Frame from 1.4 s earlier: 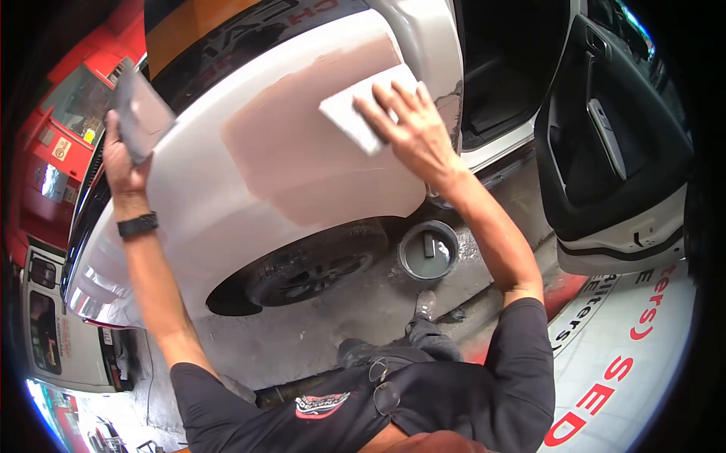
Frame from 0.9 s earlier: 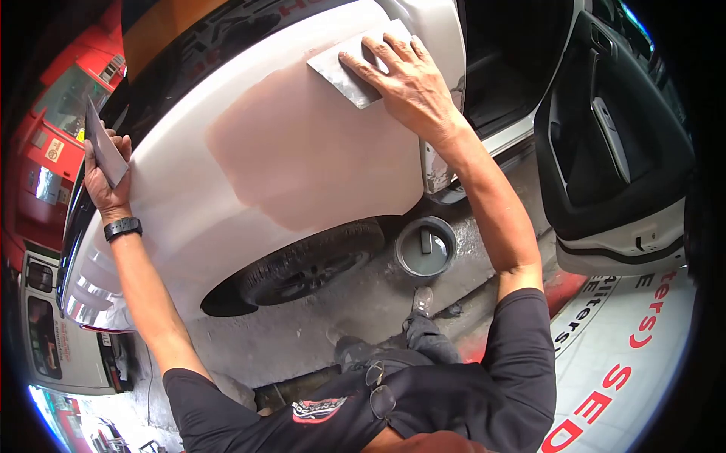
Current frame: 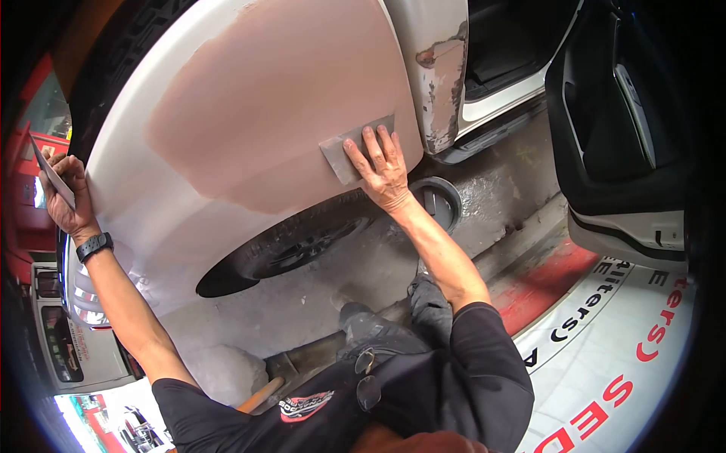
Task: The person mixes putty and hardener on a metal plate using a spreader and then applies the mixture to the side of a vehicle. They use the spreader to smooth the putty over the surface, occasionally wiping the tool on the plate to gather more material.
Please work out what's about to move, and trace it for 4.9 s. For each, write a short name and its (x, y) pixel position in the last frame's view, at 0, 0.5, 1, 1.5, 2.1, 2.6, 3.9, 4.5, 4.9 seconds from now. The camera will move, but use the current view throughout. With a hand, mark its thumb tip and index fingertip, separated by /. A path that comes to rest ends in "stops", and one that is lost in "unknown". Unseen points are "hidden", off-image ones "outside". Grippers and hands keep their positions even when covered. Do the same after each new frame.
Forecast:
metal putty spreader: (358, 148) (366, 91) (305, 12) (357, 80) (389, 134) (405, 156) (366, 85) (402, 146) (410, 175)
right hand: (361, 161)/(345, 143) (380, 109)/(350, 79) (331, 27)/(278, 5) (373, 97)/(340, 74) (395, 148)/(380, 134) (407, 167)/(395, 151) (380, 103)/(351, 80) (402, 158)/(389, 145) (417, 188)/(405, 165)

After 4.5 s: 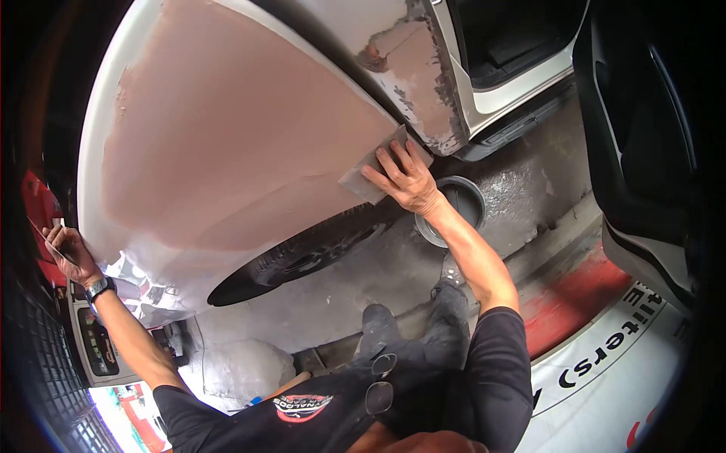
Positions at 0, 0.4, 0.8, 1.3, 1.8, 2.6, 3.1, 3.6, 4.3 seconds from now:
metal putty spreader: (383, 165) (400, 196) (381, 190) (402, 147) (343, 198) (183, 8) (116, 251) (373, 258) (158, 80)
metal mixing plate with putty: (53, 245) (53, 240) (66, 226) (64, 225) (74, 247) (259, 332) (243, 328) (239, 323) (270, 324)
left hand: (49, 245)/(45, 232) (50, 244)/(47, 228) (55, 234)/(58, 208) (53, 236)/(54, 209) (63, 261)/(70, 240) (235, 325)/(251, 311) (219, 324)/(231, 310) (211, 323)/(227, 302) (244, 319)/(268, 303)
right hand: (386, 178)/(365, 167) (411, 209)/(392, 186) (402, 227)/(383, 193) (401, 187)/(413, 145) (358, 235)/(349, 190) (224, 52)/outside (149, 263)/(110, 243) (378, 269)/(377, 228) (130, 98)/(170, 16)

